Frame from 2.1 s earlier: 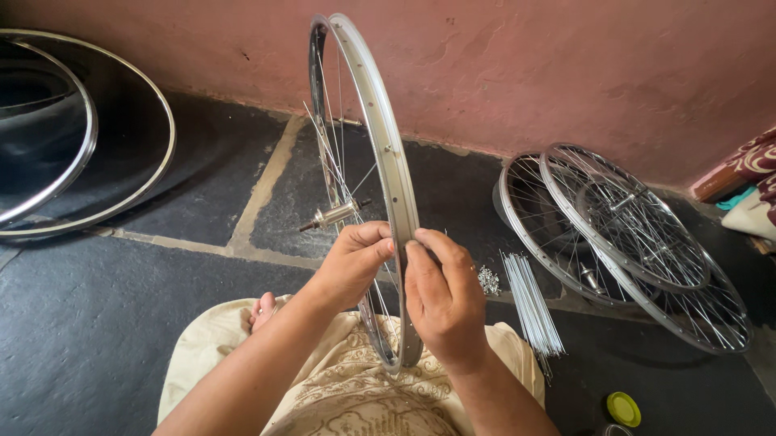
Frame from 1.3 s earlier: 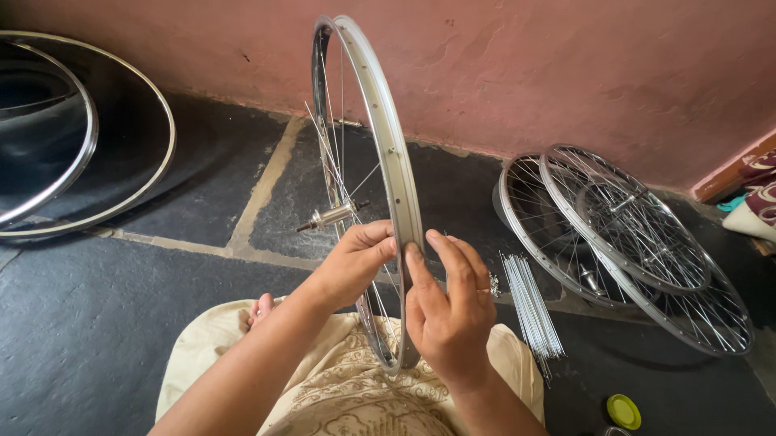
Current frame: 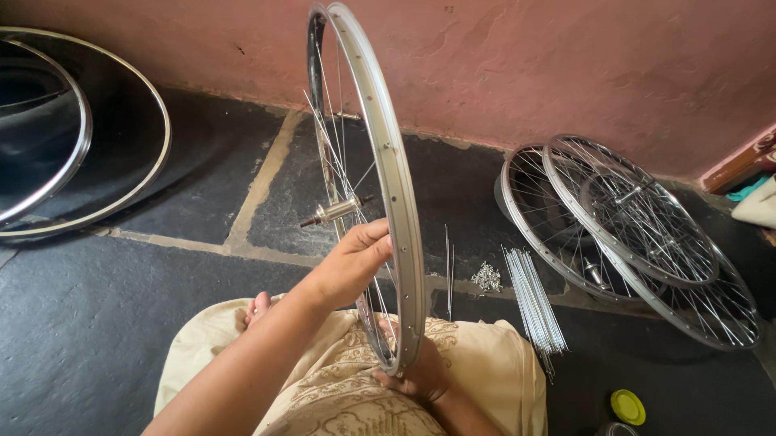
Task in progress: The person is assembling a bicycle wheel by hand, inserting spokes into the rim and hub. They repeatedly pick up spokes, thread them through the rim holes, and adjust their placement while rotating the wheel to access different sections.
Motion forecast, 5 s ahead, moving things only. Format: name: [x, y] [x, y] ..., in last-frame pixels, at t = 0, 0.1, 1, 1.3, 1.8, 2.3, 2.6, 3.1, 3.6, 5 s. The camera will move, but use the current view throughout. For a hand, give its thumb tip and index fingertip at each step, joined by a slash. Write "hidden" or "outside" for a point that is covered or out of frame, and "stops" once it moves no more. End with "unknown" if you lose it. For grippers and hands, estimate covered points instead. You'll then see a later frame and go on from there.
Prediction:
partly laced silver bicycle wheel: [366, 194] [368, 194] [369, 193] [371, 196] [379, 193] [317, 178] [331, 183] [360, 181] [366, 172] [367, 188]
left hand: [400, 241]/[415, 247] [399, 245]/[414, 249] [392, 250]/[404, 243] [396, 246]/[411, 246] [401, 231]/[423, 226] [291, 246]/[302, 181] [276, 269]/[290, 200] [285, 235]/[314, 177] [285, 245]/[315, 180] [337, 261]/[318, 206]
right hand: [375, 374]/[385, 321] [375, 374]/[385, 320] [371, 381]/[382, 325] [373, 380]/[382, 324] [369, 376]/[381, 319] [343, 295]/[344, 278] [366, 263]/[364, 249] [365, 272]/[350, 252] [371, 179]/[365, 159] [358, 195]/[356, 187]

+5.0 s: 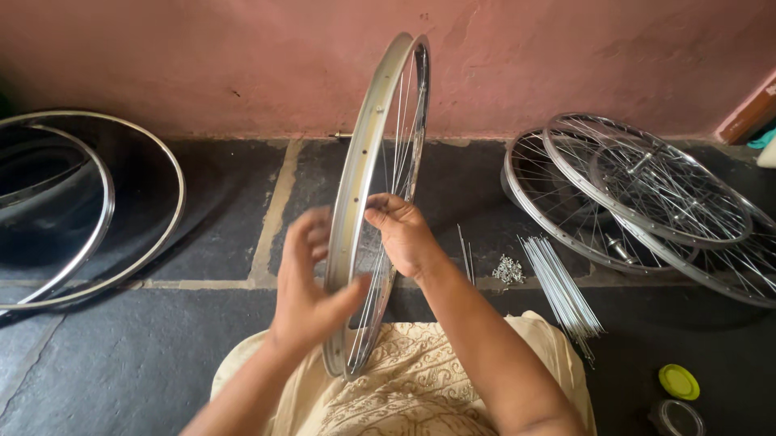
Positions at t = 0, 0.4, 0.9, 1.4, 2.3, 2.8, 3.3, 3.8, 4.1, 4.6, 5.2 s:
partly laced silver bicycle wheel: [376, 203] [362, 220] [376, 209] [371, 208] [368, 209] [385, 205] [415, 210] [415, 207] [402, 215] [407, 210] [406, 210]
small metal spoke nipple: hidden hidden hidden hidden hidden hidden [410, 385] [410, 388] [405, 389] [481, 277] [437, 251]
left hand: [357, 282]/[331, 231] [340, 297]/[351, 235] [337, 319]/[345, 247] [334, 321]/[342, 252] [333, 328]/[344, 258] [391, 293]/[387, 256] [419, 266]/[436, 261] [441, 262]/[447, 274] [421, 268]/[429, 270] [428, 264]/[435, 264] [431, 254]/[438, 249]
right hand: [368, 212]/[365, 205] [404, 247]/[399, 234] [510, 295]/[513, 296] [508, 304]/[512, 306] [504, 293]/[503, 288] [455, 325]/[450, 325] [416, 390]/[414, 379] [414, 394]/[413, 383] [413, 397]/[413, 386] [490, 289]/[488, 275] [441, 262]/[438, 247]

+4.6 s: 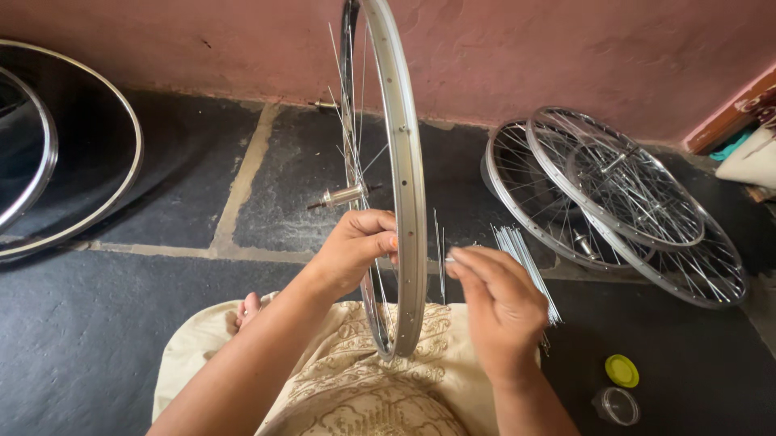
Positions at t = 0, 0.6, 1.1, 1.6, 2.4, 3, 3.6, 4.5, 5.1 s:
partly laced silver bicycle wheel: [382, 184] [381, 184] [375, 183] [368, 185] [368, 188] [369, 185] [365, 184] [327, 175] [345, 177]
small metal spoke nipple: [450, 257] [408, 227] hidden hidden hidden hidden hidden hidden hidden
left hand: [398, 240]/[405, 242] [402, 231]/[410, 227] [395, 229]/[407, 225] [392, 229]/[410, 221] [387, 237]/[402, 228] [388, 224]/[405, 226] [380, 231]/[400, 210] [254, 255]/[265, 201] [272, 264]/[283, 223]
right hand: [458, 270]/[457, 255] [411, 238]/[410, 223] [406, 242]/[404, 226] [405, 251]/[401, 234] [377, 353]/[410, 302] [373, 365]/[377, 311] [370, 365]/[372, 317] [373, 198]/[377, 187] [354, 194]/[346, 169]

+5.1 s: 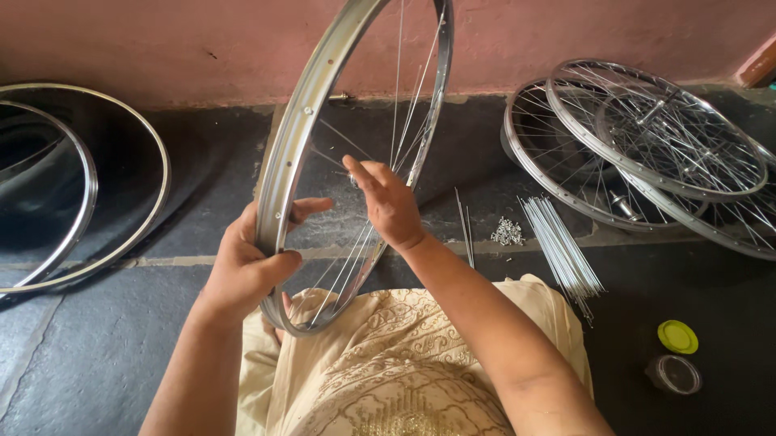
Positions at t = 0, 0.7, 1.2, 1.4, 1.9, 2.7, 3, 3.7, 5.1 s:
partly laced silver bicycle wheel: [354, 165] [355, 168] [361, 164] [364, 173] [385, 172] [306, 187] [329, 176] [339, 156] [371, 170]
left hand: [292, 261]/[297, 219] [291, 272]/[297, 232] [294, 266]/[299, 225] [314, 268]/[312, 229] [409, 112]/[409, 91] [266, 284]/[266, 195] [285, 248]/[290, 171] [306, 227]/[312, 166] [389, 194]/[399, 215]
right hand: [367, 182]/[355, 157] [373, 165]/[383, 165] [385, 150]/[381, 144] [376, 167]/[373, 159] [402, 164]/[397, 155] [514, 232]/[517, 227] [506, 250]/[506, 244] [489, 236]/[491, 237] [388, 364]/[389, 350]

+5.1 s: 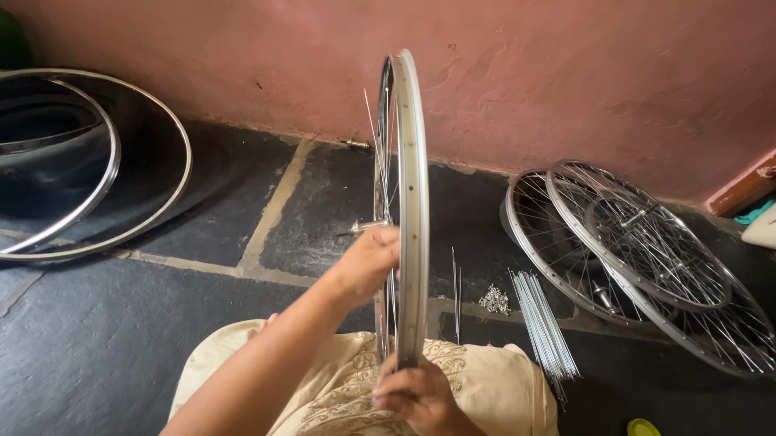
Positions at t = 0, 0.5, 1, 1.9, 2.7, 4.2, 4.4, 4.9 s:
small metal spoke nipple: hidden hidden [374, 409] [427, 261] hidden hidden hidden hidden
left hand: [411, 243]/[415, 264] [417, 264]/[419, 280] [415, 263]/[422, 273] [412, 259]/[419, 260] [414, 257]/[422, 257] [400, 262]/[414, 254] [409, 257]/[424, 258] [409, 255]/[427, 256]
right hand: [376, 408]/[380, 394] [386, 409]/[385, 398] [376, 414]/[374, 404] [438, 273]/[432, 257] [425, 266]/[424, 251] [417, 290]/[410, 266] [421, 289]/[412, 263] [424, 303]/[424, 272]

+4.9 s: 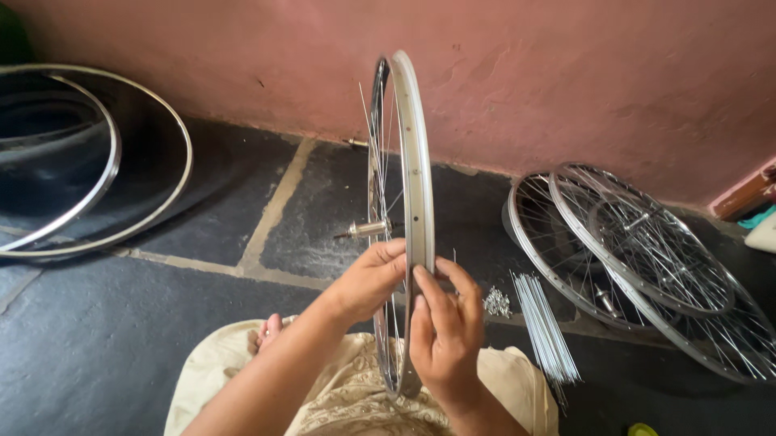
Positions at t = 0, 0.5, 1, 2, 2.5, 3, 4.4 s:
partly laced silver bicycle wheel: [400, 225] [404, 225] [407, 221] [407, 223] [406, 223] [406, 220] [386, 197]
left hand: [412, 257]/[429, 258] [410, 261]/[426, 262] [424, 262]/[437, 265] [420, 262]/[433, 264] [417, 263]/[430, 257] [410, 254]/[430, 248] [303, 239]/[340, 182]
right hand: [427, 305]/[427, 275] [433, 291]/[428, 281] [406, 302]/[393, 302] [402, 307]/[389, 308] [399, 308]/[385, 308] [399, 309]/[385, 309] [405, 204]/[415, 206]

